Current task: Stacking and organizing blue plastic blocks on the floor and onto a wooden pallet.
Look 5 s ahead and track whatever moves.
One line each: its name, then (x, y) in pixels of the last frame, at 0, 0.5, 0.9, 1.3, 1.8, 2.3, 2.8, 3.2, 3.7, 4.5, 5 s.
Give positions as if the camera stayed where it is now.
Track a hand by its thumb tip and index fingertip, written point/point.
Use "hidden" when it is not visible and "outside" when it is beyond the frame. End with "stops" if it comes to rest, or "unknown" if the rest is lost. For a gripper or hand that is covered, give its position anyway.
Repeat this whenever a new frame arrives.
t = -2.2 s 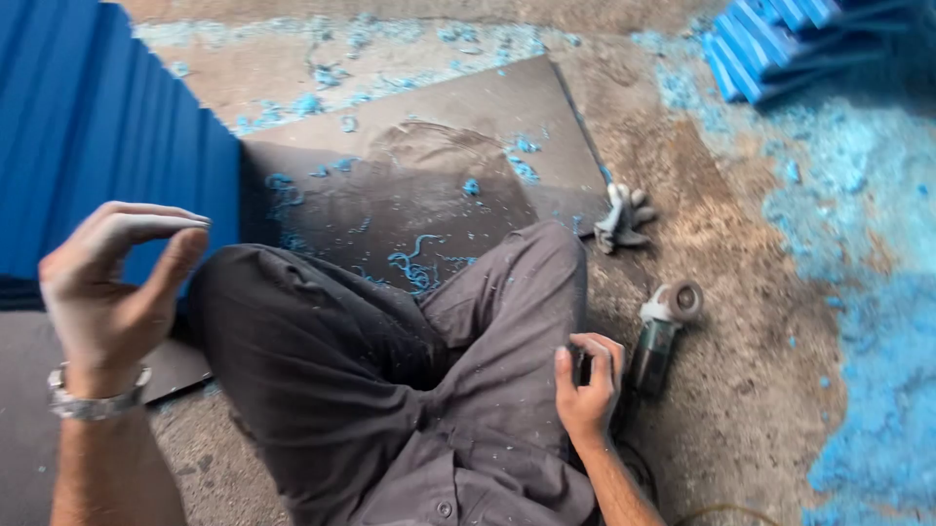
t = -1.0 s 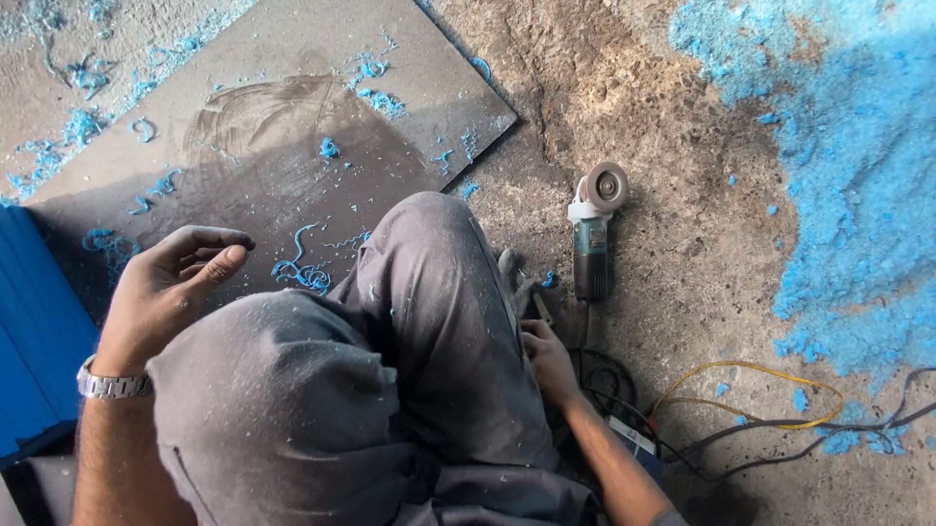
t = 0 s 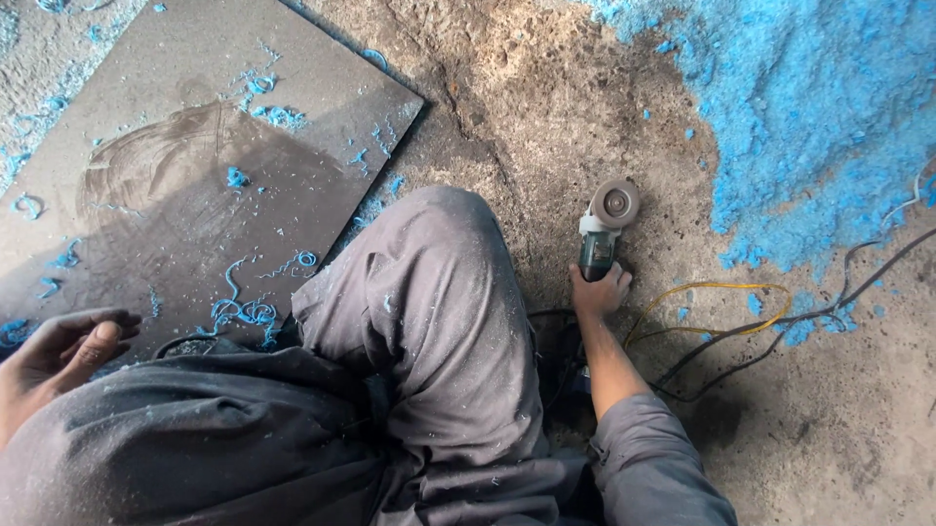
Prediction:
left hand: (109, 331)/(118, 319) (93, 266)/(96, 261) (150, 162)/(157, 164) outside (2, 95)/(57, 138) outside outside outside outside outside outside
right hand: (571, 268)/(616, 263) (555, 225)/(571, 191) (458, 105)/(464, 80) (308, 106)/(310, 89) (578, 274)/(583, 280) (743, 81)/(737, 115) outside outside outside outside outside

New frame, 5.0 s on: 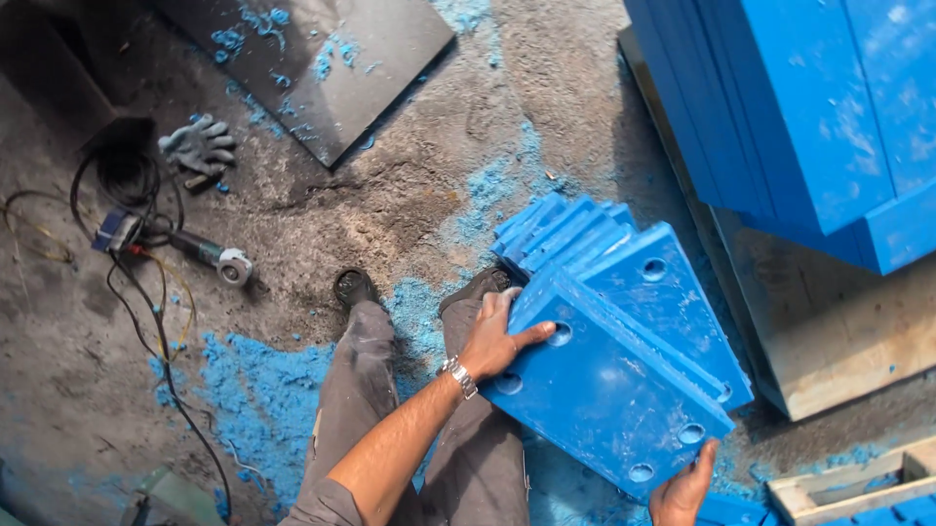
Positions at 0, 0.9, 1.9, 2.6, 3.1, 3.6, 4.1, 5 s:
bunch of blue plastic plates: (603, 383) (433, 323) (378, 209) (354, 200) (349, 184) stops
bunch of blue plastic plates: (665, 300) (665, 300) (665, 300) (665, 300) (665, 300) (647, 334) (579, 332) (336, 239)
left hand: (551, 329)/(515, 288) (270, 274)/(283, 265) (296, 219)/(307, 230) (296, 227)/(297, 237) (492, 267)/(495, 252) (581, 274)/(558, 237) (518, 266)/(489, 252) (260, 257)/(282, 263)
right hand: (710, 443)/(691, 417) (486, 289)/(490, 292) (385, 143)/(406, 152) (379, 153)/(411, 148) (515, 403)/(512, 401) (710, 408)/(692, 407) (663, 383)/(651, 373) (413, 185)/(436, 204)

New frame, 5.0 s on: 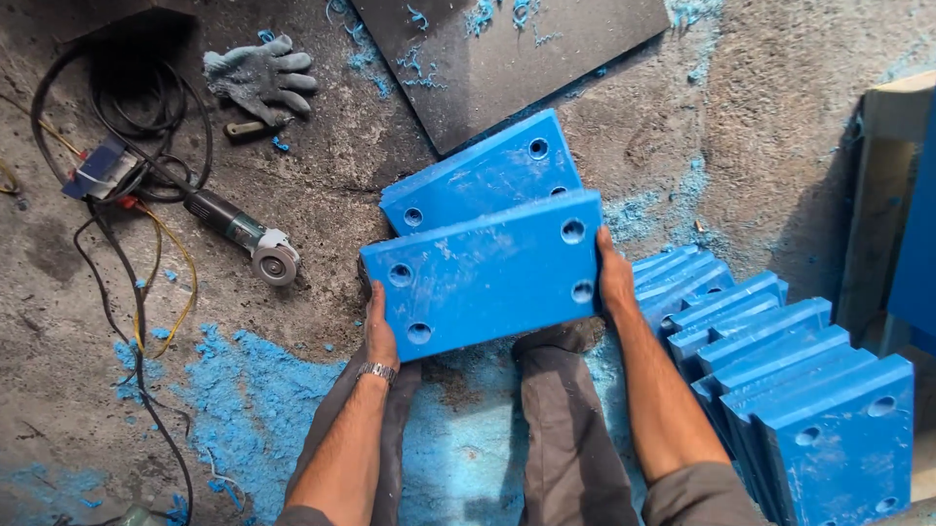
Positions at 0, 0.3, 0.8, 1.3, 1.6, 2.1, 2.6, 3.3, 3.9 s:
bunch of blue plastic plates: (486, 281) (476, 221) (479, 211) (479, 211) (479, 211) (479, 211) (479, 211) hidden hidden
bunch of blue plastic plates: (845, 450) (845, 450) (845, 450) (843, 463) (780, 450) (745, 465) (699, 440) (470, 245) (469, 217)
left hand: (374, 286)/(381, 285) (380, 259)/(395, 256) (526, 346)/(509, 334) (863, 423)/(825, 370) (841, 428)/(803, 375) (800, 426)/(748, 372) (708, 396)/(633, 357) (367, 293)/(367, 291) (607, 372)/(589, 351)
right hand: (605, 231)/(600, 249) (578, 171)/(579, 196) (587, 366)/(592, 361) outside/(808, 516) (868, 521)/(816, 503) outside/(781, 516) (794, 518)/(755, 485) (582, 197)/(601, 203) (615, 440)/(602, 450)

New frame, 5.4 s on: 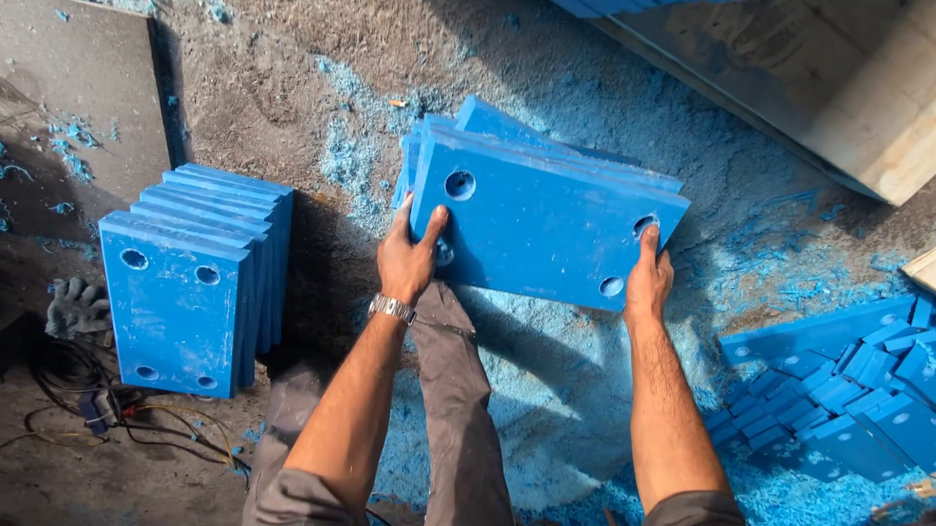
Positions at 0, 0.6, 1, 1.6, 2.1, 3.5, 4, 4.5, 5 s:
bunch of blue plastic plates: (541, 222) (511, 271) (508, 275) (286, 374) (149, 354) (139, 355) stops
bunch of blue plastic plates: hidden (539, 178) (539, 178) (539, 178) (539, 178) (527, 221) (516, 212) (493, 287) (246, 425)
left hand: (442, 217)/(407, 198) (407, 251)/(385, 238) (397, 269)/(379, 256) (188, 438)/(220, 414) (148, 425)/(192, 410) (447, 235)/(407, 204) (423, 188)/(399, 189) (394, 318)/(366, 304) (147, 512)/(184, 473)
right hand: (650, 233)/(649, 246) (630, 266)/(627, 259) (627, 285)/(619, 269) (367, 290)/(392, 282) (154, 292)/(201, 255) (634, 225)/(623, 227) (620, 230)/(621, 227) (587, 269)/(584, 263) (290, 365)/(322, 332)

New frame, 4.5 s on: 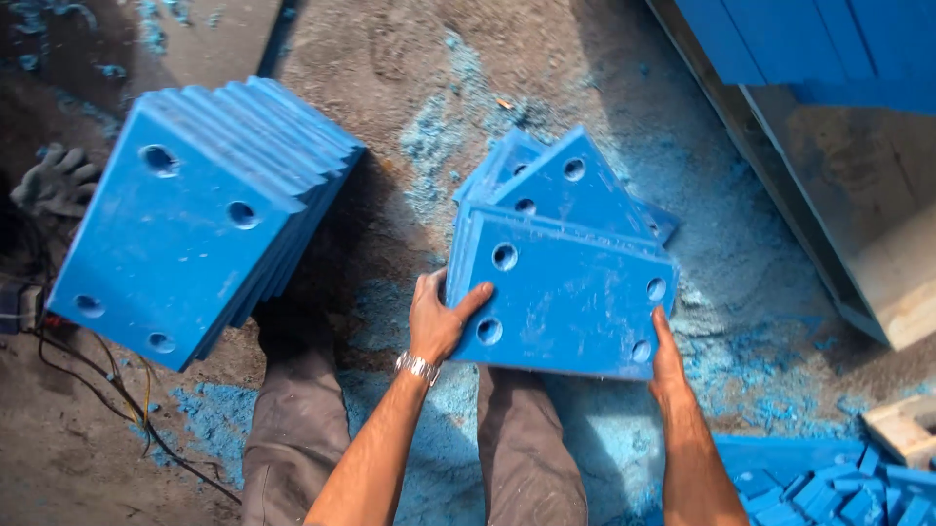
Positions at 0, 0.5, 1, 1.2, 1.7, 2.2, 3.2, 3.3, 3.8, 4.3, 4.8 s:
bunch of blue plastic plates: (567, 300) (272, 359) (173, 299) (165, 301) stops
bunch of blue plastic plates: (578, 187) (578, 187) (578, 187) (578, 187) (578, 187) (583, 230) (557, 265) (555, 267) (533, 327) (127, 451) (18, 397)
left hand: (489, 292)/(446, 272) (113, 426)/(162, 396) (91, 395)/(135, 377) (164, 424)/(193, 416) (510, 196)/(477, 164) (503, 219)/(472, 186) (488, 227)/(464, 215) (488, 223)/(460, 215) (455, 319)/(419, 282) outside outside
right hand: (658, 312)/(641, 309) (375, 301)/(402, 283) (200, 239)/(254, 202) (330, 255)/(367, 236) (635, 305)/(641, 315) (649, 255)/(666, 266) (631, 284)/(620, 282) (629, 283)/(618, 283) (626, 333)/(616, 323) (303, 373)/(264, 278) (13, 362)/outside

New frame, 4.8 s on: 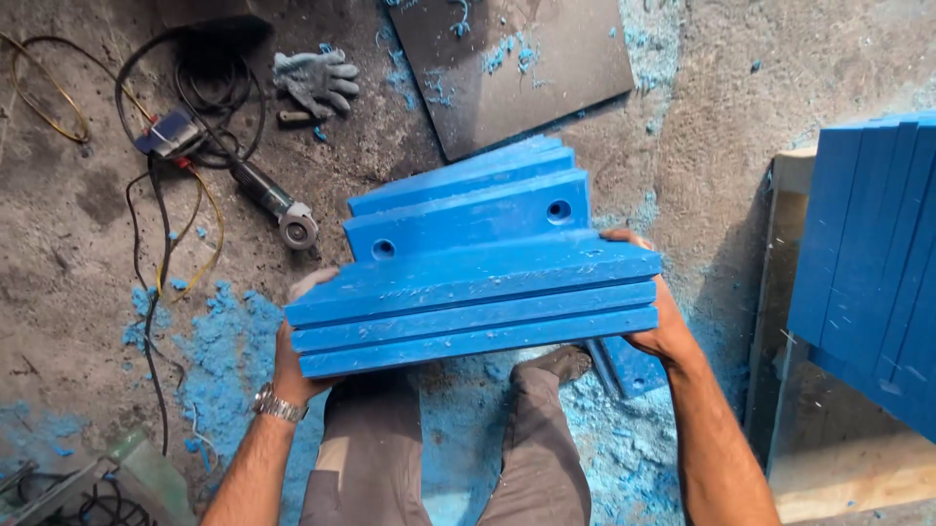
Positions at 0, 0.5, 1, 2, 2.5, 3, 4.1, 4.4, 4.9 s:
bunch of blue plastic plates: (475, 304) (479, 304) (483, 265) stops
bunch of blue plastic plates: (632, 365) (632, 365) (632, 365) (634, 327) (632, 330) (632, 332) (635, 338) (627, 339) (629, 408)
left hand: (362, 335)/(329, 280) (364, 322)/(346, 292) (359, 345)/(355, 334) (609, 305)/(583, 277) (603, 302)/(584, 277) (603, 298)/(581, 275) (630, 284)/(612, 289) (628, 297)/(601, 293) (648, 404)/(625, 339)
right hand: (585, 310)/(606, 242) (602, 272)/(600, 262) (626, 296)/(622, 283) (622, 380)/(609, 383) (621, 383)/(610, 381) (626, 384)/(619, 383) (664, 385)/(637, 383) (651, 374)/(629, 379) (638, 462)/(625, 449)

